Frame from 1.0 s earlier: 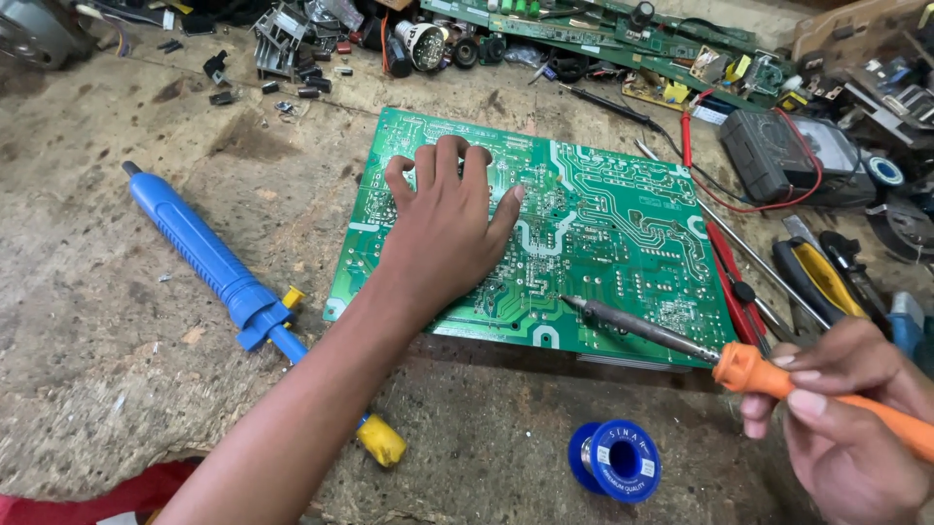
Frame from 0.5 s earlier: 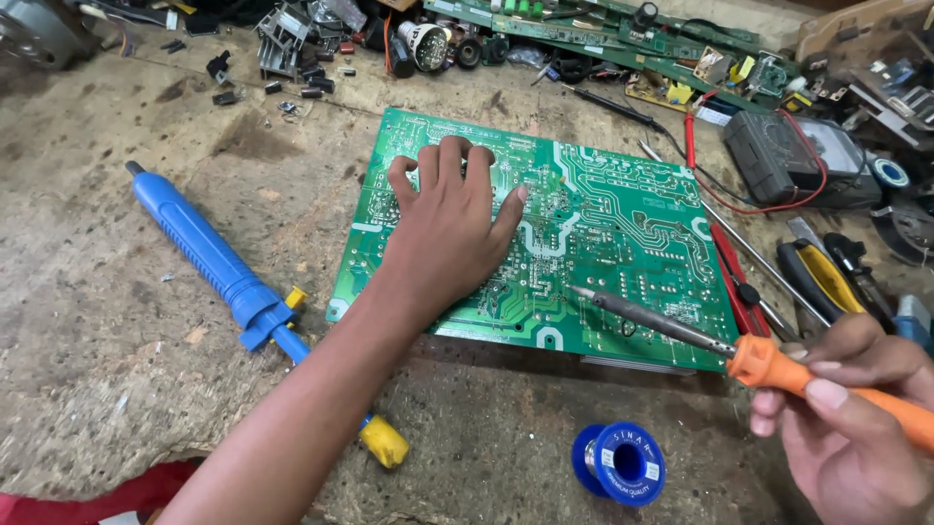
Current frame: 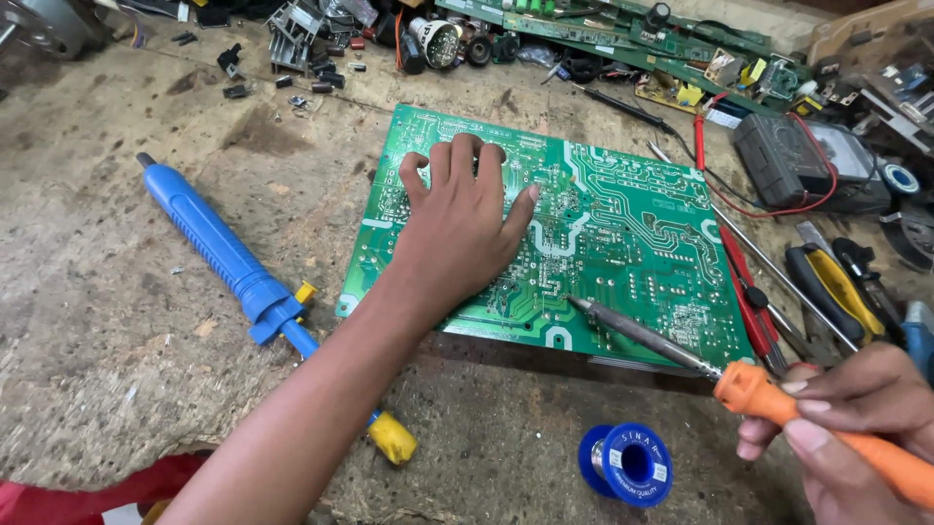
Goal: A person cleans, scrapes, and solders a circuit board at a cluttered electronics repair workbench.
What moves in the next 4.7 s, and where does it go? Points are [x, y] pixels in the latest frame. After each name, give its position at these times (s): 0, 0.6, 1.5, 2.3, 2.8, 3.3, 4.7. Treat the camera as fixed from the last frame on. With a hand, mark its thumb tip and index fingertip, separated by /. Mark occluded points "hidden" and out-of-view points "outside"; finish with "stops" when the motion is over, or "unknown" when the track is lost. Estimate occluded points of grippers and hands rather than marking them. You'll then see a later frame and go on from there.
orange-handled soldering iron: [744, 389] [734, 404] [754, 380] [811, 357] [813, 359] [797, 367] [790, 371]
right hand: [801, 421]/[811, 405] [789, 449]/[802, 430] [819, 420]/[826, 405] [881, 392]/[894, 379] [876, 387]/[889, 382] [856, 404]/[873, 393] [848, 406]/[858, 401]

